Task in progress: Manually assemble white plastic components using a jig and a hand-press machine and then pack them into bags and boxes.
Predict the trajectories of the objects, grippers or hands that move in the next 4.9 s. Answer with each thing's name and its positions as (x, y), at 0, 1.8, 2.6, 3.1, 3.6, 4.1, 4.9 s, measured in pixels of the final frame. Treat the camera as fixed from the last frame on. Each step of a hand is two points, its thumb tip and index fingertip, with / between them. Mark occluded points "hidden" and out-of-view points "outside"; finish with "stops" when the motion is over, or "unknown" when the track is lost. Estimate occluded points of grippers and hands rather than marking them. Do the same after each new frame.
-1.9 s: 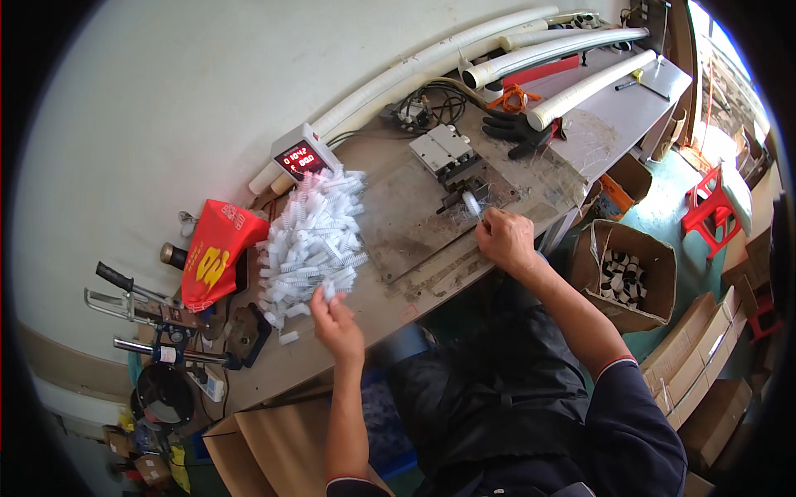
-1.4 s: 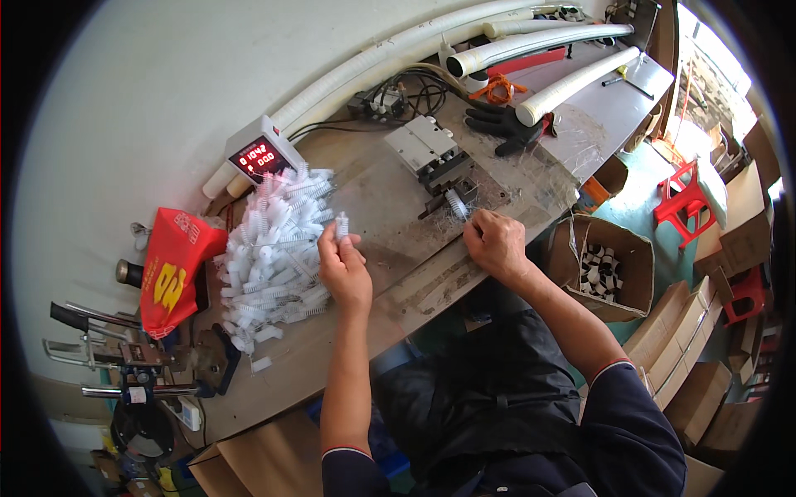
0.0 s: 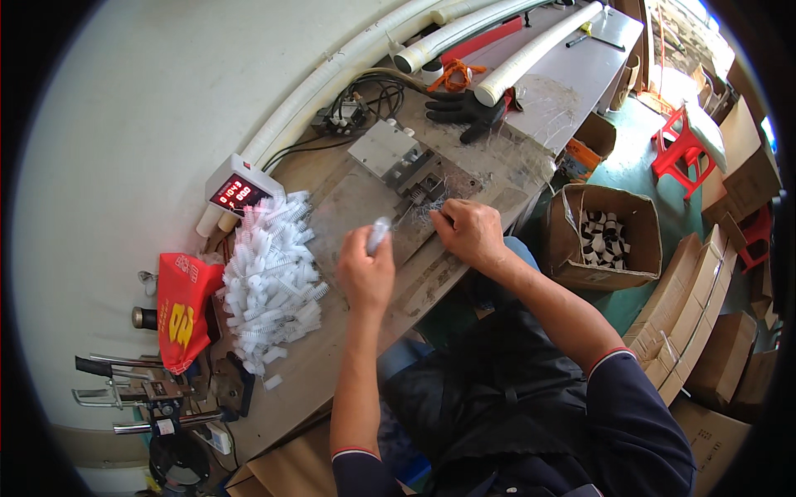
small white bristle brush: (432, 209) (432, 242) (400, 252) (246, 384) (226, 381) stops
small white bristle brush: (377, 235) (413, 237) (380, 266) (245, 402) (228, 395) stops
left hand: (383, 237)/(373, 233) (429, 237)/(430, 248) (399, 264)/(402, 262) (252, 392)/(254, 391) (232, 389)/(232, 383) stops
right hand: (434, 214)/(451, 221) (441, 229)/(435, 231) (441, 216)/(431, 217) (435, 203)/(426, 201) (212, 314)/(206, 316) (110, 365)/(114, 346) (109, 306)/(120, 292)

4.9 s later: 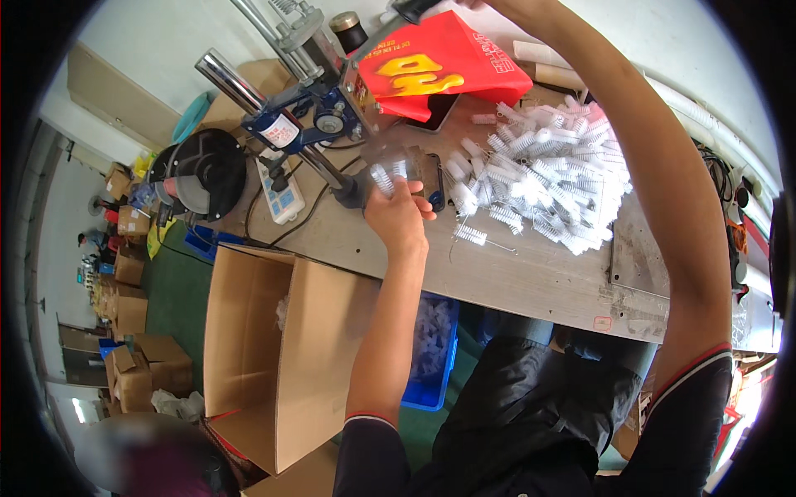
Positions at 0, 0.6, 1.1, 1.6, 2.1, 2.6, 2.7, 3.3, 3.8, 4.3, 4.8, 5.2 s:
small white bristle brush: (399, 170) (399, 174) (395, 174) (393, 170) (409, 197) (439, 222) (439, 223) (486, 228) (492, 253) (488, 245) (392, 254) hidden
small white bristle brush: (382, 179) (380, 179) (374, 179) (370, 171) (379, 217) (414, 238) (414, 238) (457, 238) (481, 257) (478, 250) (378, 269) hidden
left hand: (398, 177)/(405, 179) (399, 179)/(405, 180) (396, 181)/(399, 180) (393, 173)/(393, 176) (405, 214)/(407, 197) (439, 238)/(436, 226) (440, 239)/(439, 225) (479, 236)/(475, 222) (489, 253)/(495, 238) (479, 254)/(483, 241) (384, 271)/(380, 253) (249, 327)/(234, 318)
right hand: outside (474, 101)/(476, 95) (469, 120)/(476, 119) (474, 113)/(474, 106) (535, 161)/(535, 151) (500, 247)/(502, 240) (498, 248)/(501, 243) (511, 247)/(507, 237) (508, 248)/(506, 253) (505, 243)/(506, 240) (514, 246)/(518, 236) (488, 245)/(487, 238)

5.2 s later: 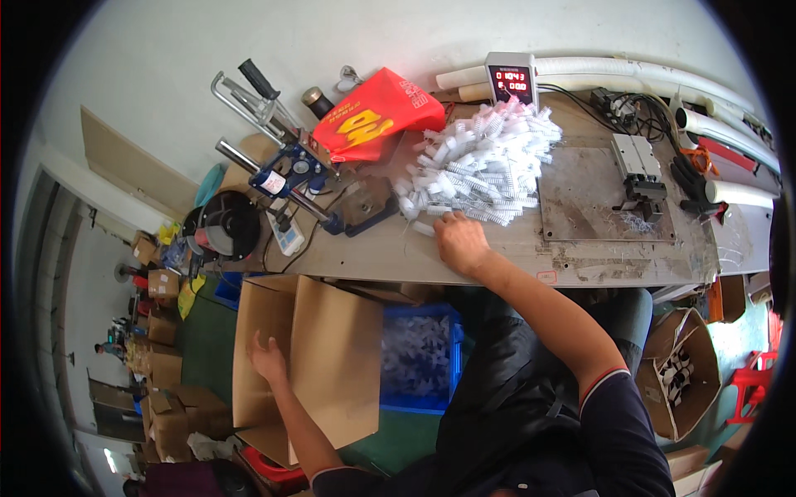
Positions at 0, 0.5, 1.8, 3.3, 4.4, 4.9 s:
small white bristle brush: (424, 229) (567, 234) (646, 217) (636, 214) (631, 223) (429, 225)
left hand: (271, 337)/(258, 330) (414, 272)/(412, 261) (587, 213)/(590, 208) (611, 215)/(616, 211) (628, 229)/(625, 223) (438, 228)/(442, 225)
right hand: (443, 239)/(442, 235) (576, 253)/(578, 254) (649, 235)/(650, 239) (651, 222)/(650, 223) (636, 225)/(631, 219) (636, 227)/(633, 218)

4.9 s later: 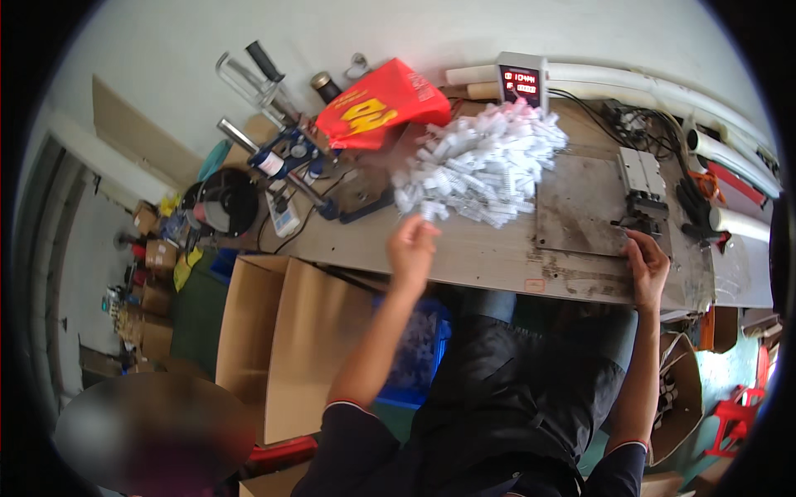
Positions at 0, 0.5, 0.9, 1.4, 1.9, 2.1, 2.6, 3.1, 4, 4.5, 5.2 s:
hand press with lever: (289, 148) (289, 148) (308, 149) (312, 154) (311, 163) (311, 163) (297, 160) (297, 161) (303, 162) (300, 160) (297, 156)
small white bristle brush: (419, 220) (325, 198) (313, 207) (313, 198) (323, 206) (355, 209) (361, 207) (362, 205) (358, 209) (354, 212) (379, 218)
left hand: (427, 224)/(432, 221) (330, 208)/(331, 201) (320, 210)/(321, 210) (316, 203)/(317, 205) (316, 220)/(318, 218) (354, 222)/(361, 219) (359, 215)/(363, 212) (360, 212)/(364, 208) (356, 214)/(360, 211) (353, 214)/(358, 211) (382, 225)/(378, 225)
right hand: (631, 242)/(628, 233) (502, 178)/(499, 172) (377, 172)/(370, 159) (366, 187)/(376, 180) (379, 144)/(381, 137) (309, 66)/(327, 62) (233, 51)/(265, 40) (375, 84)/(378, 79) (412, 172)/(409, 156) (417, 167)/(409, 151) (495, 163)/(497, 150)

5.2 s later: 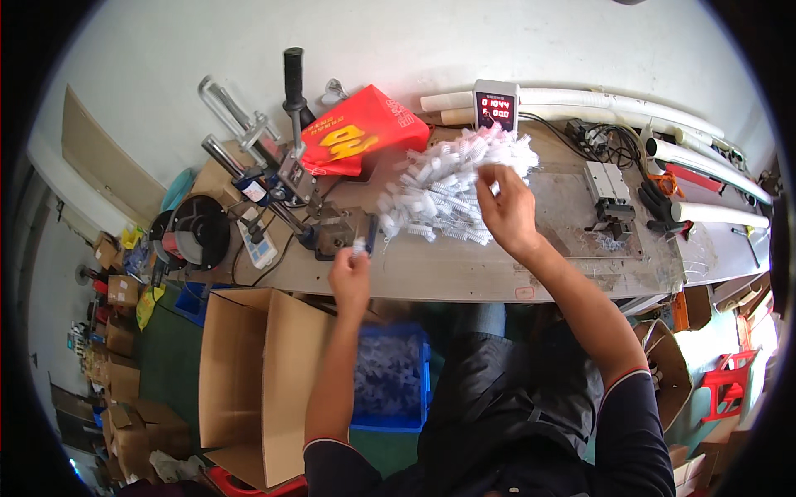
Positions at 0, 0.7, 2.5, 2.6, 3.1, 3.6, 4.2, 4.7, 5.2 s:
small white bristle brush: (359, 246) (410, 236) (543, 222) (543, 221) (538, 222) (557, 227) (571, 235) (578, 254) (580, 261)
left hand: (363, 253)/(359, 254) (419, 239)/(414, 236) (546, 230)/(540, 224) (546, 230)/(540, 225) (542, 229)/(536, 224) (562, 232)/(556, 227) (566, 238)/(573, 229) (566, 244)/(581, 239) (564, 250)/(584, 243)
right hand: (480, 186)/(481, 173) (433, 221)/(440, 222) (612, 253)/(613, 256) (613, 254)/(615, 258) (612, 241)/(613, 252) (612, 239)/(611, 252) (614, 241)/(612, 243) (611, 247)/(605, 241) (610, 244)/(605, 244)

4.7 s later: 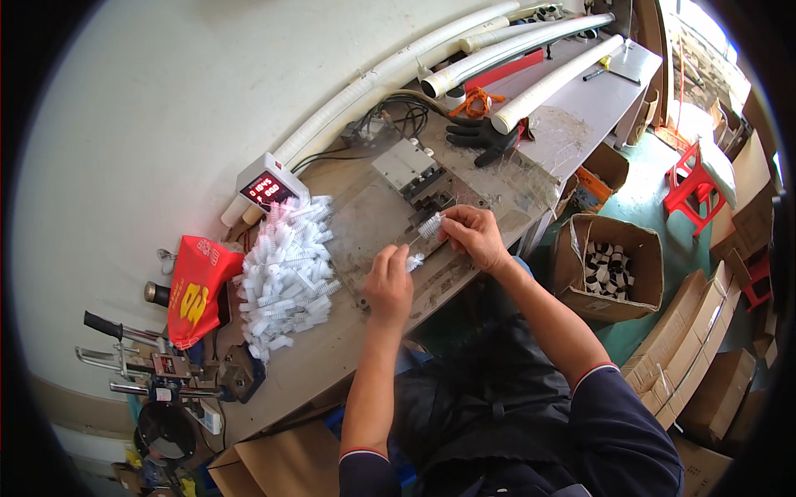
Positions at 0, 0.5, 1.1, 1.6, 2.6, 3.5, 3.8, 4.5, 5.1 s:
small white bristle brush: (414, 261) (421, 264) (433, 258) (377, 286) (260, 365) (388, 313) (388, 298) (375, 261) (370, 260)
small white bristle brush: (430, 225) (434, 227) (435, 237) (372, 272) (259, 360) (385, 306) (388, 290) (376, 255) (371, 254)
small white bristle brush: hidden hidden hidden hidden hidden (387, 266) (441, 231) (444, 207) (443, 208)
left hand: (398, 260)/(405, 248) (400, 266)/(410, 249) (416, 258)/(418, 247) (372, 285)/(361, 271) (261, 358)/(256, 359) (404, 303)/(408, 302) (400, 287)/(401, 285) (380, 254)/(371, 251) (375, 252)/(366, 252)
right hand: (446, 225)/(438, 221) (442, 223)/(439, 224) (449, 231)/(443, 231) (440, 234)/(434, 228) (438, 233)/(434, 233) (397, 282)/(399, 286) (451, 246)/(454, 249) (454, 217)/(460, 218) (451, 212)/(461, 214)

